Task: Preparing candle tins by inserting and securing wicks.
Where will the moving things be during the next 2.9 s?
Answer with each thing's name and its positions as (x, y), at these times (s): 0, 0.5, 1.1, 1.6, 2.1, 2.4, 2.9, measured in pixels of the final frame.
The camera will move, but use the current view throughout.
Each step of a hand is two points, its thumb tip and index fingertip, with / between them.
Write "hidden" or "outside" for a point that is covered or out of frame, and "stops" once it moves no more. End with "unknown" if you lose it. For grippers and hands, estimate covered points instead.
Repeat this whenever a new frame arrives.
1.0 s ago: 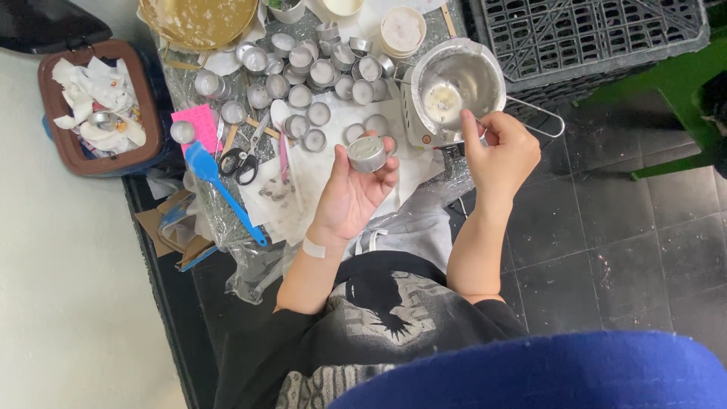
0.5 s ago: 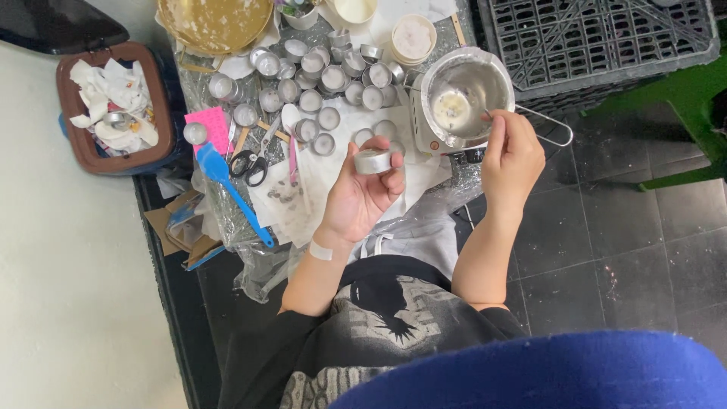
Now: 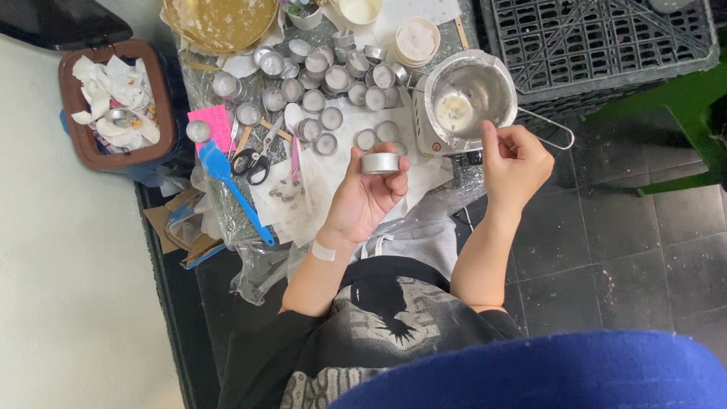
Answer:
small silver candle tin: (379, 164) (400, 166) (393, 169) (393, 165) (392, 167) (366, 169) (354, 171)
small wick with metal tab: (469, 135) (448, 154) (416, 166) (413, 176) (511, 123) (508, 126) (502, 128)
left hand: (352, 149)/(390, 151) (374, 161)/(402, 148) (379, 174)/(398, 154) (378, 171)/(393, 150) (393, 173)/(391, 153) (382, 180)/(373, 160) (370, 183)/(357, 160)
right hand: (484, 124)/(493, 138) (464, 152)/(464, 145) (425, 174)/(422, 167) (419, 182)/(421, 176) (504, 124)/(506, 115) (502, 121)/(503, 118) (490, 117)/(497, 106)

